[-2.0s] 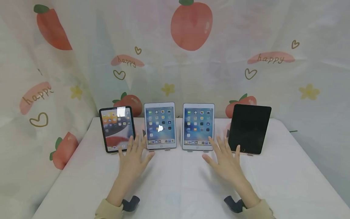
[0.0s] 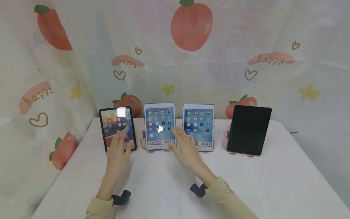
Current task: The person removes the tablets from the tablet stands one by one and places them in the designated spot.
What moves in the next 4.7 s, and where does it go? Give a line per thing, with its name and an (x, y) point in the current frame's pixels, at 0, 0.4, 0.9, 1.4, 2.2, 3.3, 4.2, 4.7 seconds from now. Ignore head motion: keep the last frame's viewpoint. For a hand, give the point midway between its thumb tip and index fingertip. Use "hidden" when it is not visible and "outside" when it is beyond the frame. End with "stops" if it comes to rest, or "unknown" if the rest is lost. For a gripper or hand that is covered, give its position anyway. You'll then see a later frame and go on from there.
left hand: (136, 135) (129, 133) (121, 129) (116, 124) (106, 118) (106, 115) (103, 115) (102, 114)
right hand: (176, 135) (167, 132) (158, 127) (151, 121) (140, 114) (138, 112) stops

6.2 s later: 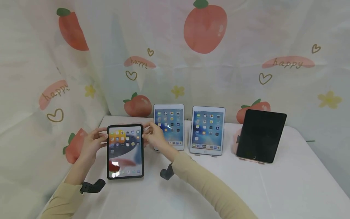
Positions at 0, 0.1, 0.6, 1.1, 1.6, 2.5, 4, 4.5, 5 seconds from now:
black-framed tablet with colorful screen: (125, 151) (125, 154) (124, 163) (123, 170) (122, 175) (122, 178) stops
left hand: (114, 131) (114, 133) (115, 142) (117, 149) (117, 154) (117, 157) (125, 154) (134, 150) (142, 142)
right hand: (149, 132) (149, 134) (149, 142) (150, 150) (149, 154) (149, 157) (155, 156) (164, 150) (175, 142)

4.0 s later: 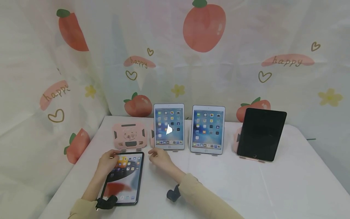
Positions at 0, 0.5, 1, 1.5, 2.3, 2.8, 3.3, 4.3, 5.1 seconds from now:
left hand: (125, 154) (135, 149) (143, 142) (149, 133) (156, 117) (158, 113) stops
right hand: (156, 155) (165, 149) (175, 141) (185, 131) (191, 115) (191, 111) stops

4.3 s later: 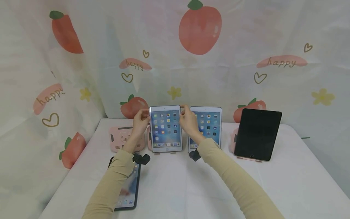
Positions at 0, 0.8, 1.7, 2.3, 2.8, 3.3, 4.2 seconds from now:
white tablet with blue screen: (166, 128) (165, 130) (165, 138) (163, 152) (163, 162) (163, 172) (163, 178)
left hand: (156, 114) (155, 114) (153, 122) (151, 133) (151, 141) (151, 150) (153, 155)
right hand: (186, 110) (186, 110) (187, 118) (185, 129) (185, 137) (186, 146) (186, 152)

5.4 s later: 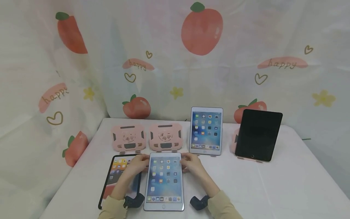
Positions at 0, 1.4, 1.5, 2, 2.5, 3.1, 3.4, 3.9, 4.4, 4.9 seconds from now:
left hand: (156, 158) (160, 157) (162, 156) (172, 154) (182, 144) (189, 134) (193, 129) (195, 119) (195, 114) (198, 114)
right hand: (187, 158) (188, 157) (190, 156) (199, 148) (212, 141) (222, 132) (225, 126) (228, 118) (231, 114) (229, 114)

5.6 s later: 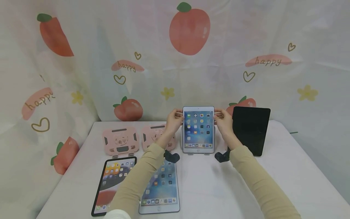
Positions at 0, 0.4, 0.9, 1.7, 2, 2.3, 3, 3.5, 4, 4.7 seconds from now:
white tablet with blue screen: (199, 130) (199, 129) (199, 130) (201, 136) (201, 142) (202, 147) (203, 162) (203, 169) (204, 174) (204, 177)
left hand: (190, 114) (190, 114) (190, 115) (190, 120) (190, 126) (191, 130) (191, 142) (190, 147) (190, 151) (190, 155)
right hand: (220, 113) (221, 113) (222, 113) (224, 118) (225, 124) (226, 128) (227, 140) (226, 145) (225, 149) (224, 154)

